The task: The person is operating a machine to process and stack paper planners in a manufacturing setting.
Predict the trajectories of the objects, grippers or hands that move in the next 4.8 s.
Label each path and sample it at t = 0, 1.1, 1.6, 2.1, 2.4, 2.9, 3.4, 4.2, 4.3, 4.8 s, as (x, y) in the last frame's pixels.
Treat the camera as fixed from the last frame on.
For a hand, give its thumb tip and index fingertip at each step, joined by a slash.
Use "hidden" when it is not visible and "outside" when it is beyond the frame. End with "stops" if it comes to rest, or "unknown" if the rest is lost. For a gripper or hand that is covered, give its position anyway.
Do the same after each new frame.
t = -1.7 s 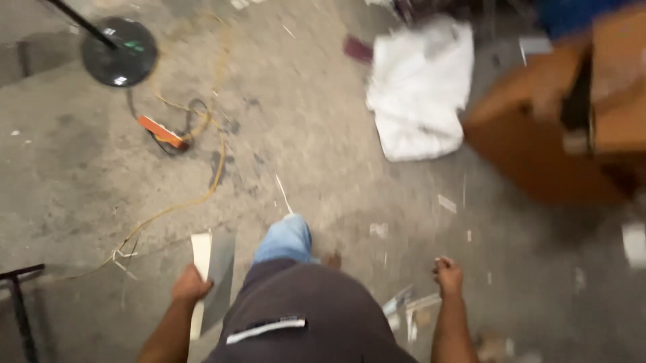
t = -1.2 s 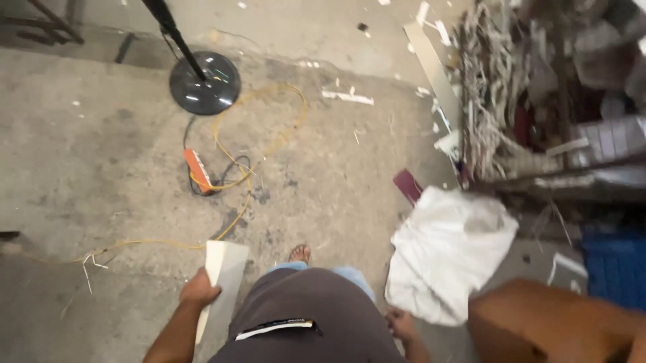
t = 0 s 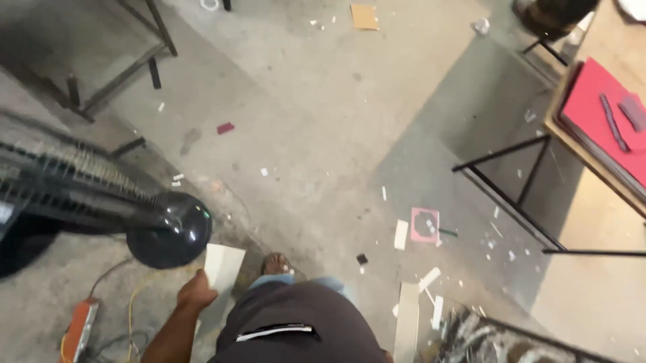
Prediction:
stack of cream planner sheets: (220, 282) (288, 53) outside outside outside outside outside outside outside outside
left hand: (212, 298)/(200, 278) (288, 59)/(274, 53) outside outside outside outside outside outside outside outside
right hand: (381, 337)/(381, 333) (412, 62)/(411, 67) outside outside outside outside outside outside outside outside

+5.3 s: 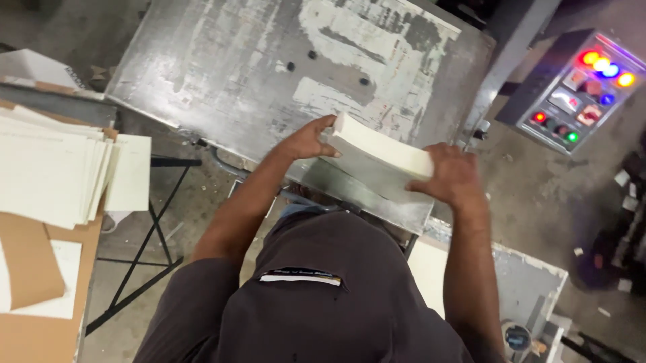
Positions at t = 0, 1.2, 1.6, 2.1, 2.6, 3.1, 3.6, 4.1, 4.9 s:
stack of cream planner sheets: (380, 161) (385, 165) (390, 166) (388, 152) (370, 167) (397, 158) (380, 159) (358, 157) (372, 165)
left hand: (338, 155)/(339, 115) (342, 160)/(341, 131) (346, 169)/(346, 122) (345, 159)/(343, 132) (349, 155)/(347, 145) (419, 199)/(382, 150) (438, 237)/(415, 178) (429, 244)/(433, 214) (324, 159)/(325, 143)
right hand: (411, 190)/(425, 153) (409, 186)/(420, 177) (404, 188)/(415, 175) (407, 169)/(432, 159) (398, 179)/(408, 175) (401, 177)/(408, 178) (439, 181)/(409, 169) (398, 184)/(404, 173) (404, 189)/(420, 168)

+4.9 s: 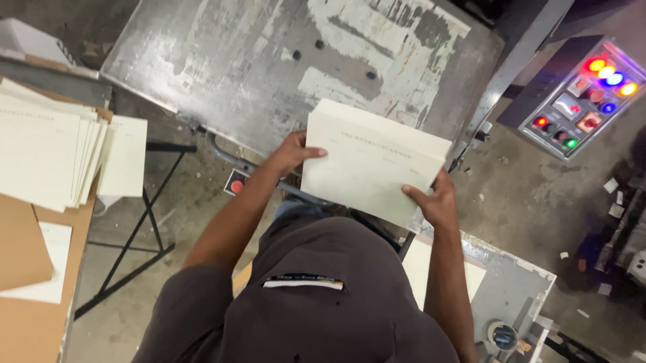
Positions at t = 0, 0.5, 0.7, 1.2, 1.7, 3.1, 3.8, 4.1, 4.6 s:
stack of cream planner sheets: (373, 161) (388, 164) (391, 162) (394, 163) (390, 168) (390, 173) (411, 172) (402, 173) (408, 170)
left hand: (325, 153)/(326, 136) (338, 159)/(340, 118) (341, 169)/(345, 109) (359, 156)/(352, 139) (370, 165)/(350, 159) (363, 166)/(352, 147) (370, 171)/(369, 140) (360, 165)/(364, 132) (365, 162)/(373, 130)
right hand: (405, 187)/(421, 166) (407, 185)/(418, 172) (405, 188)/(432, 159) (420, 182)/(428, 179) (404, 179)/(420, 167) (433, 199)/(453, 191) (427, 199)/(438, 186) (421, 196)/(432, 187) (440, 207)/(460, 177)

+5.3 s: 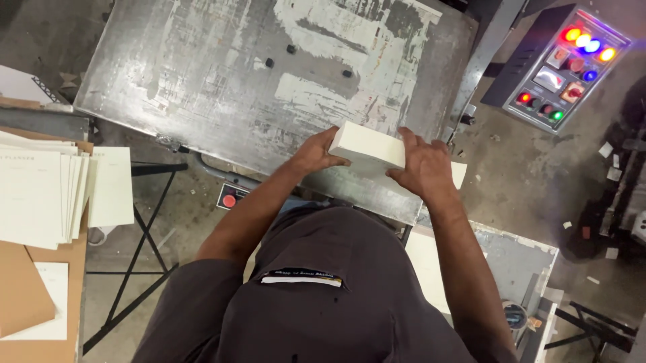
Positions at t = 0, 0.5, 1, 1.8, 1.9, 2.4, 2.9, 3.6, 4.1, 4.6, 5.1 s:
stack of cream planner sheets: (389, 161) (404, 142) (444, 123) (380, 173) (382, 176) (396, 161) (396, 163) (409, 154) (402, 157) (401, 172) (380, 176)
left hand: (347, 165)/(348, 134) (342, 129)/(306, 75) (387, 168)/(392, 131) (354, 180)/(342, 179) (356, 182)/(347, 175) (365, 179)/(363, 159) (352, 159)/(355, 132) (352, 163)/(356, 138) (353, 163)/(353, 134) (371, 150)/(374, 135) (340, 201)/(327, 204)
right hand: (389, 177)/(402, 140) (409, 163)/(431, 137) (468, 181)/(501, 151) (399, 186)/(395, 189) (400, 186)/(395, 188) (414, 177)/(417, 180) (402, 181)/(414, 168) (446, 198)/(478, 153) (428, 189)/(459, 165) (435, 203)/(435, 204) (411, 205)/(419, 213)

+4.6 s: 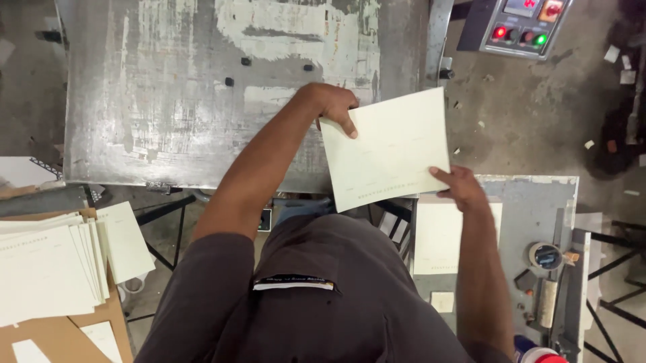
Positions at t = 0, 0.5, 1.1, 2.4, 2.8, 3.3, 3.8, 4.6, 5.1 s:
stack of cream planner sheets: (389, 148) (371, 158) (370, 157) (393, 175) (468, 226) (459, 228) stops
left hand: (350, 137)/(350, 120) (336, 194)/(326, 200) (339, 199)/(342, 200) (364, 221)/(365, 216) (424, 262)/(422, 257) (424, 269)/(424, 265) (422, 266)/(423, 262) (372, 261)/(364, 251) (332, 247)/(327, 239)
right hand: (432, 169)/(434, 169) (410, 177)/(421, 182) (405, 179)/(426, 182) (441, 211)/(451, 203) (505, 269)/(514, 259) (500, 268)/(507, 259) (498, 264)/(536, 258) (470, 255)/(495, 243) (478, 262)/(500, 254)

